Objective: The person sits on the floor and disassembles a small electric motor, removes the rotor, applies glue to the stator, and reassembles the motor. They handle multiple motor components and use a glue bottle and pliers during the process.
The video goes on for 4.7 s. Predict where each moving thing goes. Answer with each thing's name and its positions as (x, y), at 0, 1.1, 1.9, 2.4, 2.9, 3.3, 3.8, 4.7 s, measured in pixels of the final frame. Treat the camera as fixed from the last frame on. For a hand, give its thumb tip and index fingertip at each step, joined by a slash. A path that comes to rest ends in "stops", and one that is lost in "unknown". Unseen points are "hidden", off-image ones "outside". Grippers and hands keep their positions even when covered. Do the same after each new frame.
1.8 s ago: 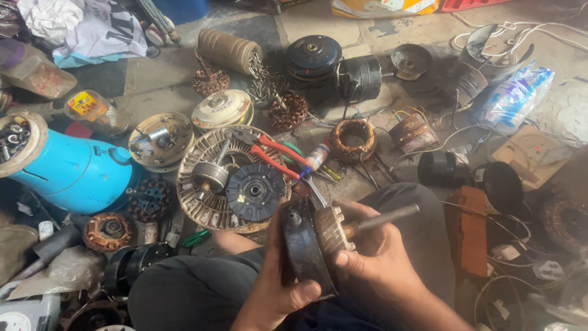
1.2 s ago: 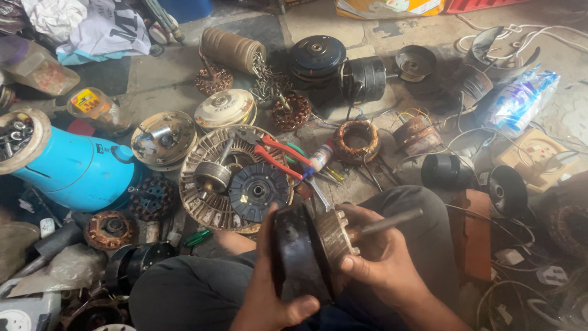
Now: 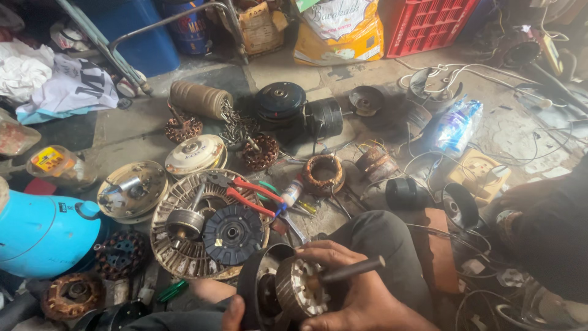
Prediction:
metal rotor with long shaft: (301, 288) (351, 279) (350, 271) (339, 273) (322, 287) (303, 272) (288, 281) (304, 266)
right hand: outside/(299, 253) (368, 282)/(342, 264) (361, 285)/(346, 252) (344, 279)/(335, 254) (327, 290)/(320, 269) (308, 317)/(302, 240) (281, 317)/(284, 241) (303, 302)/(310, 244)

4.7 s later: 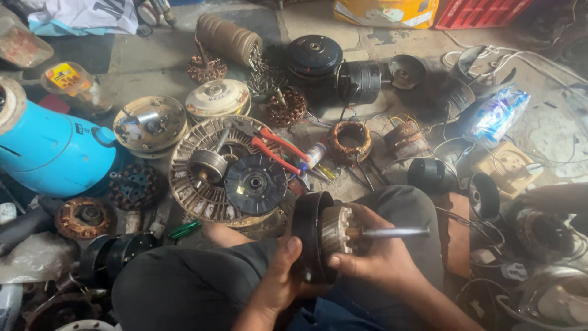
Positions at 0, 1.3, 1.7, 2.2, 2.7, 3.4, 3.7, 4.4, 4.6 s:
metal rotor with long shaft: (336, 231) (405, 221) (413, 235) (406, 243) (403, 251) (401, 250) (403, 253) (395, 257) (389, 259)
black motor end cover: (311, 238) (304, 251) (309, 268) stops
left hand: (292, 237)/(321, 223) (276, 242)/(289, 237) (295, 260)/(284, 244) (306, 260)/(295, 249) (308, 259)/(297, 244) (284, 215)/(249, 182) (291, 200)/(259, 149) (406, 298)/(384, 229) (409, 291)/(380, 226)
right hand: (335, 263)/(341, 212) (427, 237)/(397, 200) (426, 243)/(408, 223) (418, 249)/(410, 225) (415, 268)/(402, 232) (412, 267)/(400, 230) (414, 271)/(401, 234) (405, 273)/(398, 238) (396, 273)/(393, 238)

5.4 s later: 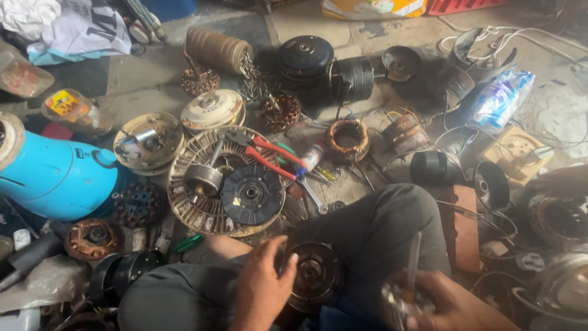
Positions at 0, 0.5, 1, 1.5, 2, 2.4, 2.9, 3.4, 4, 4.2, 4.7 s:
metal rotor with long shaft: (407, 302) (357, 239) (313, 229) (305, 234) (261, 239) (322, 230) (364, 238) (346, 276) (361, 258) (369, 269) (417, 227)
black motor end cover: (312, 272) (312, 272) (312, 272) (312, 272) (312, 272) (312, 272) (295, 277) stops
dark ribbed motor end cover: (252, 194) (252, 194) (252, 194) (252, 194) (252, 194) (252, 194) (252, 194) (254, 193) (243, 203) (248, 198) (249, 203)
left hand: (295, 256)/(282, 237) (344, 273)/(306, 220) (334, 255)/(297, 208) (318, 261)/(292, 208) (273, 265)/(255, 210) (311, 251)/(304, 211) (287, 254)/(278, 244) (285, 216)/(247, 162) (188, 204)/(232, 181) (199, 199)/(237, 176) (218, 211)/(231, 207)
right hand: (411, 318)/(395, 290) (382, 221)/(354, 223) (340, 236)/(335, 217) (342, 210)/(334, 199) (324, 224)/(311, 210) (338, 237)/(327, 210) (370, 231)/(357, 229) (346, 272)/(335, 262) (369, 265)/(350, 238) (378, 281)/(363, 250) (441, 237)/(414, 210)

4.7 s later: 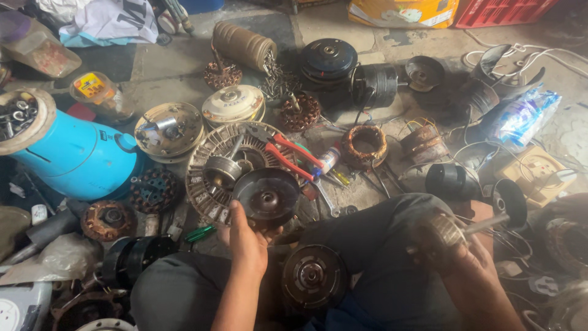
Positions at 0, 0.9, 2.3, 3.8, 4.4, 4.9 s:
metal rotor with long shaft: (438, 237) (374, 250) (366, 231) (371, 248) (384, 282) (397, 322)
dark ribbed motor end cover: (266, 198) (304, 198) (358, 222) (357, 233) (346, 241) (277, 186)
left hand: (235, 203)/(247, 200) (269, 205)/(297, 190) (334, 240)/(330, 211) (338, 265)/(336, 217) (319, 264)/(328, 226) (221, 193)/(277, 173)
right hand: (465, 249)/(435, 219) (366, 267)/(366, 221) (352, 243)/(370, 212) (353, 272)/(367, 219) (389, 293)/(379, 258) (430, 316)/(421, 291)

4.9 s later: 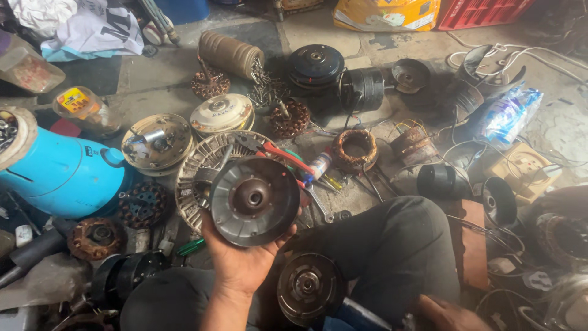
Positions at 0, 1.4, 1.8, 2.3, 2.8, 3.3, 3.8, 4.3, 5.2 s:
metal rotor with long shaft: (390, 325) hidden hidden hidden hidden hidden (349, 298) stops
dark ribbed motor end cover: (254, 201) (244, 188) (270, 183) (281, 191) (283, 189) (280, 187) (279, 198) (277, 193) (275, 200)
white glue bottle with blue nozzle: (319, 166) (323, 164) (371, 166) (337, 169) (334, 168) (335, 177) (340, 182) (335, 191) (320, 206)
left hand: (201, 211)/(258, 186) (204, 212)/(211, 185) (213, 201)/(249, 173) (228, 210)/(267, 180) (247, 210)/(267, 178) (265, 212)/(273, 176) (260, 206)/(249, 192) (261, 200)/(246, 178) (253, 203)/(247, 182)
right hand: (422, 318)/(412, 292) (326, 186)/(319, 152) (380, 189)/(375, 154) (339, 191)/(338, 153) (337, 192)/(340, 153) (335, 200)/(339, 160) (337, 203)/(344, 171) (327, 215)/(334, 180) (314, 228)/(323, 195)

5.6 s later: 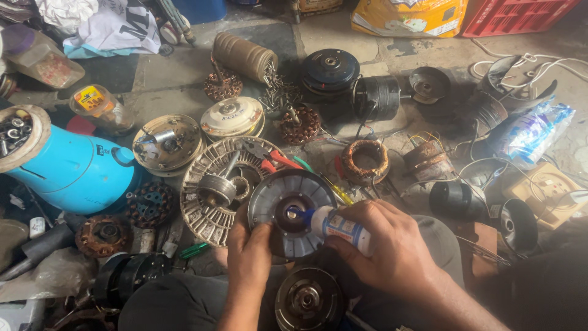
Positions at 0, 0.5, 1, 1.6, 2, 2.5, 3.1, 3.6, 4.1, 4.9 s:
metal rotor with long shaft: (358, 322) (358, 322) (358, 322) (358, 322) (358, 322) (358, 322) (367, 265) (358, 254) (350, 256) (359, 269)
dark ribbed motor end cover: (293, 212) (290, 212) (280, 207) (212, 223) (223, 216) (244, 211) (286, 222) (289, 223) (303, 226) (345, 245)
white glue bottle with blue nozzle: (339, 228) (341, 224) (355, 220) (333, 196) (343, 206) (343, 206) (343, 206) (343, 206) (343, 206) hidden
left hand: (266, 224)/(265, 199) (264, 226)/(259, 193) (254, 221)/(238, 192) (200, 246)/(205, 222) (229, 239)/(214, 219) (242, 228)/(223, 211) (282, 239)/(265, 217) (293, 247)/(273, 218) (305, 252)/(285, 218) (302, 251)/(290, 216)
right hand: (330, 244)/(345, 213) (333, 236)/(348, 206) (362, 219)/(361, 211) (332, 204)/(334, 183) (376, 266)/(380, 233) unknown

